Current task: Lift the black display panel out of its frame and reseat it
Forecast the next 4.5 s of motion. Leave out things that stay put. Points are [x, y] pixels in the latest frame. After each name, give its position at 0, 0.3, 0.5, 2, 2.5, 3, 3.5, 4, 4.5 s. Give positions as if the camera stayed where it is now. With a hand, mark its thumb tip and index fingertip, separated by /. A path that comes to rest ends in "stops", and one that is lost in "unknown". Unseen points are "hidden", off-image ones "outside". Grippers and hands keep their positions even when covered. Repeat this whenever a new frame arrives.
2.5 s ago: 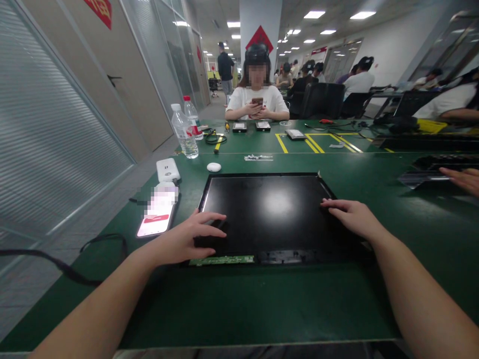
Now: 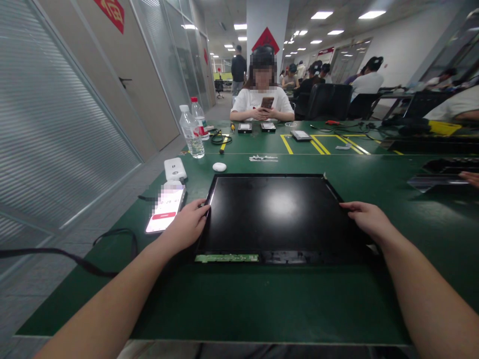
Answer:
left hand: [206, 215]/[212, 208] [206, 215]/[213, 208] [206, 216]/[213, 207] [207, 206]/[210, 197] [207, 208]/[207, 196] [207, 204]/[206, 197] [214, 205]/[205, 197] [212, 206]/[213, 198] [215, 210]/[216, 198]

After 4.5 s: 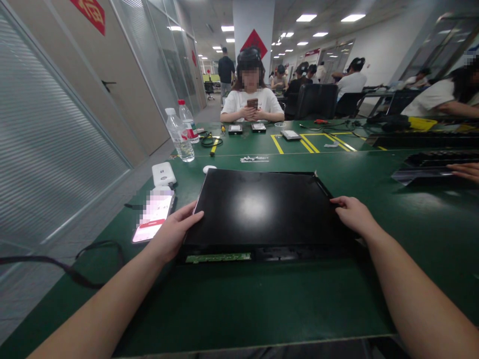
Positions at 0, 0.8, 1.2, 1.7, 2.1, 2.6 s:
black display panel: [262, 206] [262, 205] [265, 200] [267, 199] [278, 187] [313, 180]
left hand: [206, 215]/[206, 202] [205, 211]/[206, 195] [202, 211]/[203, 191] [199, 209]/[199, 188] [195, 206]/[202, 191] [205, 216]/[212, 209]
right hand: [338, 209]/[328, 203] [332, 207]/[328, 202] [333, 199]/[330, 199] [337, 197]/[339, 193] [371, 181]/[353, 181] [403, 189]/[393, 186]

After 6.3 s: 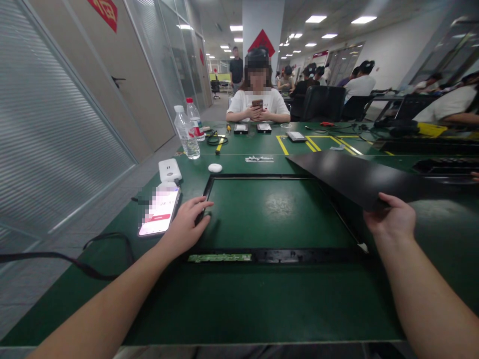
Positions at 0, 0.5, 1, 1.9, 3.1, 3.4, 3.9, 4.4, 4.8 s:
black display panel: hidden [308, 180] [278, 192] [257, 195] [264, 203] stops
left hand: [209, 215]/[214, 205] [197, 198]/[194, 186] [191, 199]/[199, 188] [188, 200]/[191, 187] [202, 208]/[201, 197] stops

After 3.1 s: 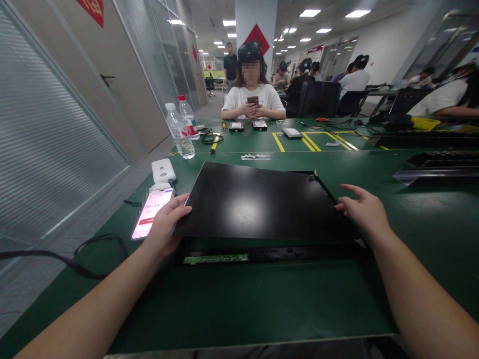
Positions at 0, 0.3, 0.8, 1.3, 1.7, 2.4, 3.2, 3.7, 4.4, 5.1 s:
right hand: [339, 199]/[340, 186] [339, 200]/[339, 187] [338, 200]/[337, 189] [339, 201]/[335, 191] [339, 201]/[335, 192] [339, 201]/[334, 195] [337, 202]/[332, 197] [338, 202]/[332, 198] stops

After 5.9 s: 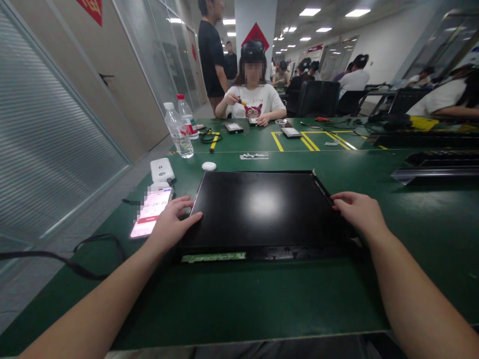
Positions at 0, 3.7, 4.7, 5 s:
left hand: [203, 212]/[197, 207] [200, 248]/[211, 219] [197, 250]/[209, 219] [199, 219]/[202, 208]
right hand: [337, 203]/[330, 201] [335, 201]/[329, 202] [322, 204]/[315, 203] [328, 200]/[320, 199]

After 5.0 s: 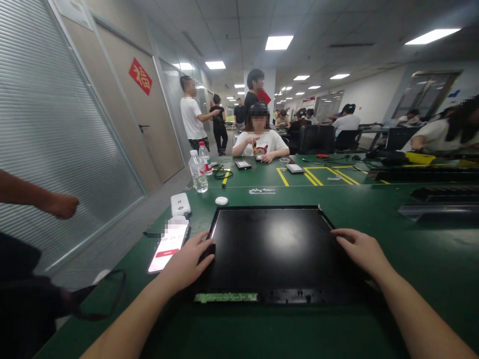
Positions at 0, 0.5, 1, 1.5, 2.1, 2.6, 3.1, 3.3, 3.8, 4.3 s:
left hand: [213, 254]/[215, 242] [203, 249]/[212, 240] [203, 251]/[213, 240] [205, 248]/[205, 239] [207, 239]/[212, 234] [210, 235]/[208, 228] [216, 239]/[214, 230] [213, 241]/[216, 230] [217, 245]/[217, 236] [221, 244]/[216, 232]
right hand: [337, 237]/[330, 235] [343, 243]/[334, 236] [348, 245]/[332, 237] stops

